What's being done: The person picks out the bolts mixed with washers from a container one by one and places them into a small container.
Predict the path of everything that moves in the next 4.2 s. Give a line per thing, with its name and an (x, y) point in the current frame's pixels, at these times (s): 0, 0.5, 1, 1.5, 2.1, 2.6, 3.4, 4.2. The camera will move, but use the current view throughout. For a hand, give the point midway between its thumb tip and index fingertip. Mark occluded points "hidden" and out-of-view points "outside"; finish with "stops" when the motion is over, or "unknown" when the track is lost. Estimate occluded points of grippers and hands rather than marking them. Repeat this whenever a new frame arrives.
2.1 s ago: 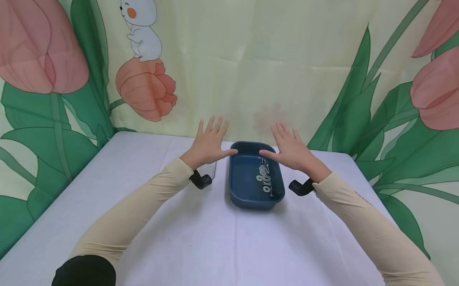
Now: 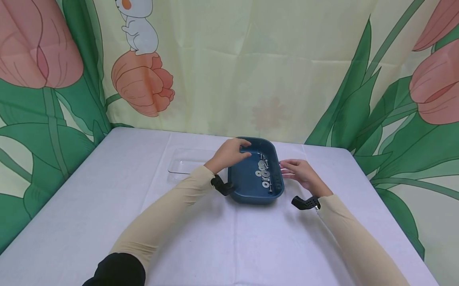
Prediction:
left hand: (253, 150) (265, 163) (275, 180) (275, 186) (274, 190) (274, 192) (274, 191) (273, 182)

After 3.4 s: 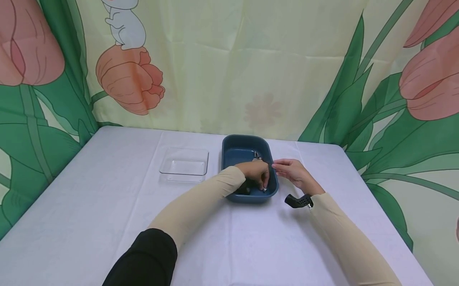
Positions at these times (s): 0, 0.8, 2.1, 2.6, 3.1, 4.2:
small silver bolt: (264, 188) (265, 180) (253, 165) (236, 159) (218, 155) (189, 148)
left hand: (268, 190) (267, 181) (254, 167) (237, 162) (218, 158) (189, 148)

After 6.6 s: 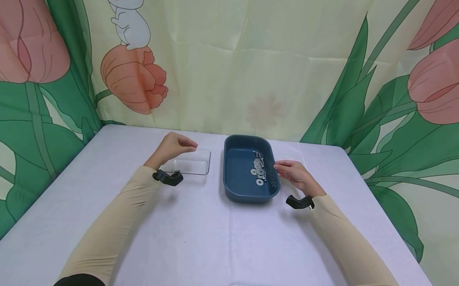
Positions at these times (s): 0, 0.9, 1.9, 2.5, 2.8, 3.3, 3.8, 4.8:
left hand: (197, 148) (236, 144) (265, 162) (268, 172) (268, 173) (266, 176) stops

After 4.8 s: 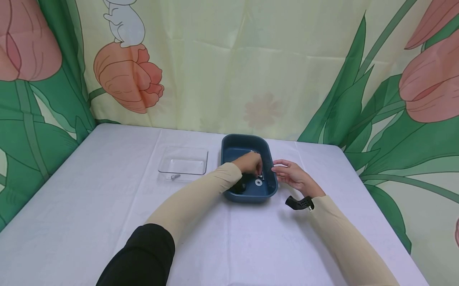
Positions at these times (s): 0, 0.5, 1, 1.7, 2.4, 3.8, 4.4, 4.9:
small silver bolt: (260, 176) (261, 177) (261, 173) (263, 166) (261, 157) (216, 149) (201, 148) (195, 152)
left hand: (262, 176) (261, 177) (264, 173) (265, 167) (262, 158) (216, 151) (200, 151) (194, 154)

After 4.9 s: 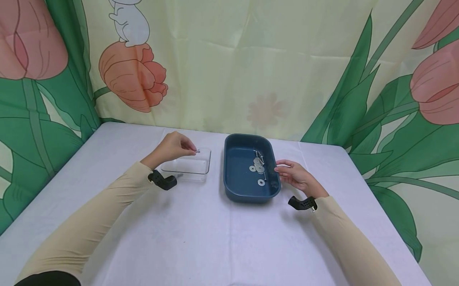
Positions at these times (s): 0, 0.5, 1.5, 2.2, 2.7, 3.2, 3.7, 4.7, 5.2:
small silver bolt: (197, 151) (194, 152) (178, 164) stops
left hand: (197, 153) (194, 152) (195, 153) (204, 153) (234, 153) (257, 155) (264, 168) (269, 177) (272, 176)

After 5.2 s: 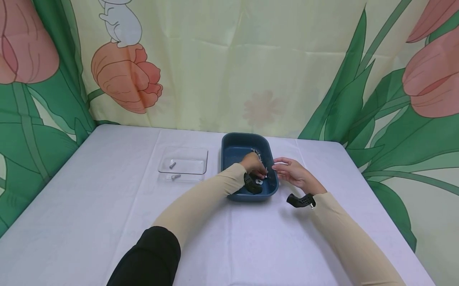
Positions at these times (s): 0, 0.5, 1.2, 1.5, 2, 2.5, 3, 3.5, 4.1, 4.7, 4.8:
small silver bolt: (265, 175) (265, 173) (264, 163) (262, 155) (260, 149) (242, 142) (221, 141) (198, 143) (174, 145) (167, 144) (167, 145)
left hand: (269, 173) (269, 171) (268, 163) (266, 158) (262, 153) (245, 145) (224, 140) (200, 141) (176, 144) (168, 143) (168, 143)

